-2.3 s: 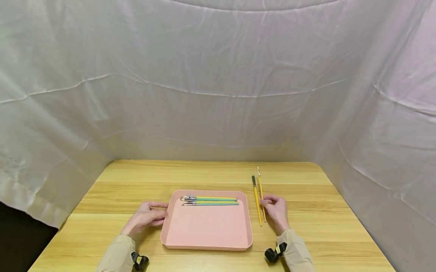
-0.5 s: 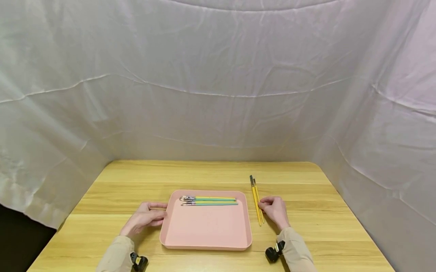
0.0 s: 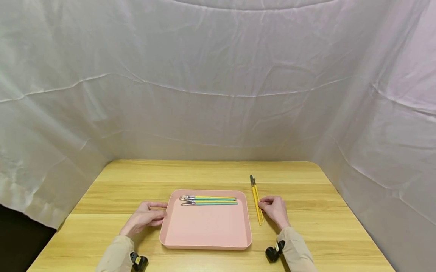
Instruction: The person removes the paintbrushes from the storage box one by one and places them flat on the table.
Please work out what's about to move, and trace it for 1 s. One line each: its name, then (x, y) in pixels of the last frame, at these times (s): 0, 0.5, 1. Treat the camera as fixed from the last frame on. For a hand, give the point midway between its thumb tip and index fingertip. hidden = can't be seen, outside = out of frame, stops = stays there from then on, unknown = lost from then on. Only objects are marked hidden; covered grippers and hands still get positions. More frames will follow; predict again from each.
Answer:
right hand: (261, 203) (257, 197) (244, 191)

